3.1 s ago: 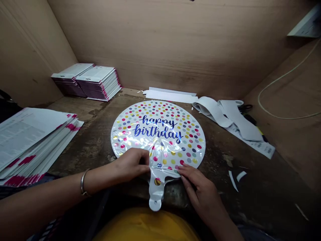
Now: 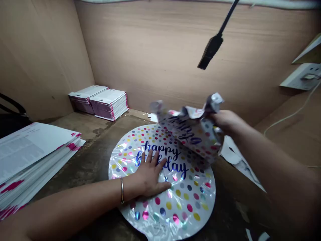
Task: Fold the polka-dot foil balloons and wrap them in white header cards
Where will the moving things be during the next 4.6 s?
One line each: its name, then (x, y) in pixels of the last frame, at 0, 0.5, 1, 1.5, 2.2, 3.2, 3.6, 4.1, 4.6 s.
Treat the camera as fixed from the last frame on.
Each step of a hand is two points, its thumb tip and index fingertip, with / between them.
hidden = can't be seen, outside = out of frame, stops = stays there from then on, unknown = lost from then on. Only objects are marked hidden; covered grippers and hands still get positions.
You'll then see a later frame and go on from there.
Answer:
polka-dot foil birthday balloon: (188, 131) (216, 127) (258, 122) (163, 159) (163, 162) (163, 156) (162, 166) (161, 150) (160, 146)
left hand: (171, 186)/(166, 159) (170, 187)/(166, 159) (169, 185)/(166, 158) (134, 166)/(141, 163) (121, 176)/(134, 168) (111, 160)/(116, 156) (110, 158)/(116, 154) (121, 144)/(120, 149) (125, 139)/(121, 143)

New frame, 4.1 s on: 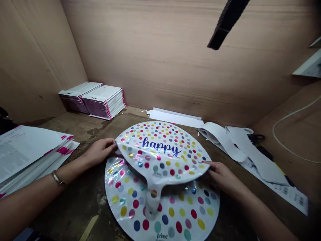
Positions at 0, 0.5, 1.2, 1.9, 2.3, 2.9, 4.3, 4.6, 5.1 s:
polka-dot foil birthday balloon: (161, 151) (160, 146) (160, 147) (156, 146) (158, 151) (160, 148) (166, 178) (159, 160) (159, 161)
left hand: (118, 146)/(117, 151) (123, 140)/(119, 144) (153, 166)/(158, 150) (167, 189)/(170, 169) (105, 161)/(96, 148) (159, 175)/(162, 165) (129, 168)/(130, 171) (128, 168)/(127, 169) (126, 182)/(132, 164)
right hand: (200, 168)/(197, 172) (196, 153)/(198, 161) (199, 160)/(201, 166) (197, 183)/(194, 164) (180, 184)/(176, 169) (201, 177)/(192, 171) (189, 179)/(183, 175) (183, 167)/(183, 173) (181, 168)/(186, 174)

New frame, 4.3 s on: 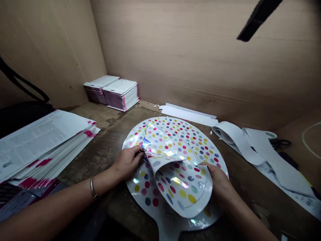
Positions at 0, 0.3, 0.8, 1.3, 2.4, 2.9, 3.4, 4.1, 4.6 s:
polka-dot foil birthday balloon: (176, 167) (169, 150) (169, 151) (166, 157) (177, 160) (164, 155) (166, 157) (183, 123) (165, 182)
left hand: (142, 154)/(142, 157) (141, 154)/(141, 154) (139, 164)/(146, 151) (137, 172)/(144, 169) unknown
right hand: (198, 171)/(192, 167) (193, 159)/(192, 166) (191, 161)/(195, 167) (192, 159)/(195, 168) (194, 175)/(202, 164) (172, 167)/(171, 154) (170, 167)/(172, 152) (202, 130)/(197, 129) (197, 202)/(185, 186)

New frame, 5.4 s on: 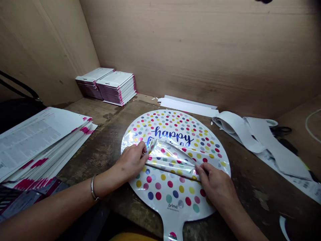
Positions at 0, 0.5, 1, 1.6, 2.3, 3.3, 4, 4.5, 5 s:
polka-dot foil birthday balloon: (172, 161) (173, 158) (185, 162) (184, 162) (182, 161) (184, 161) (183, 161) (180, 160) (184, 162)
left hand: (147, 155)/(146, 153) (150, 153)/(154, 151) (174, 165)/(178, 148) (174, 165)/(177, 148) unknown
right hand: (197, 166)/(200, 176) (197, 166)/(201, 174) (224, 173)/(220, 174) (211, 184)/(209, 182) (215, 180)/(207, 179) (206, 174)/(203, 167) (231, 179)/(225, 177) (193, 158)/(198, 148) (183, 154)/(184, 150)

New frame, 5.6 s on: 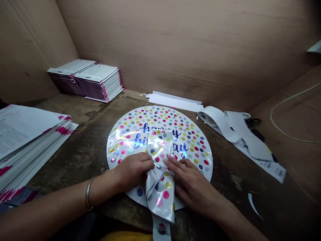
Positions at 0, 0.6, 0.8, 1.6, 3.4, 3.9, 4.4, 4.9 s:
polka-dot foil birthday balloon: (160, 173) (165, 153) (163, 152) (164, 152) hidden hidden (185, 176) (191, 166)
white header card sleeve: (24, 127) (24, 127) (24, 127) (24, 127) outside (137, 165) (159, 169) (163, 170)
left hand: (148, 169)/(155, 171) (146, 162)/(146, 167) (149, 153)/(147, 153) (160, 172)/(165, 152) (14, 142)/(22, 142) (137, 178)/(144, 172) (154, 194)/(167, 152) (157, 197)/(167, 149)
right hand: (179, 183)/(165, 160) (175, 168)/(171, 171) (176, 158)/(176, 160) (171, 171)/(165, 148) unknown

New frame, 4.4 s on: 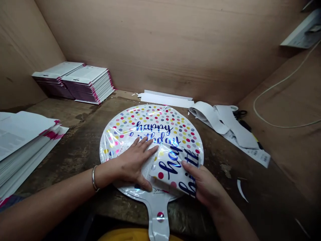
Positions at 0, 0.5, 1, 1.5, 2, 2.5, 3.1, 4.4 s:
polka-dot foil birthday balloon: (177, 169) (182, 159) (182, 169) hidden hidden hidden hidden hidden
left hand: (148, 189)/(159, 147) (150, 191)/(159, 144) (152, 191)/(161, 145) (152, 197)/(166, 149) (151, 183)/(158, 167) (146, 176)/(153, 164) stops
right hand: (180, 160)/(179, 153) (187, 155)/(184, 148) (180, 162)/(178, 157) (167, 167)/(166, 172) (172, 176)/(165, 170) (160, 170)/(160, 173) (156, 173)/(152, 176) (151, 170)/(149, 174)

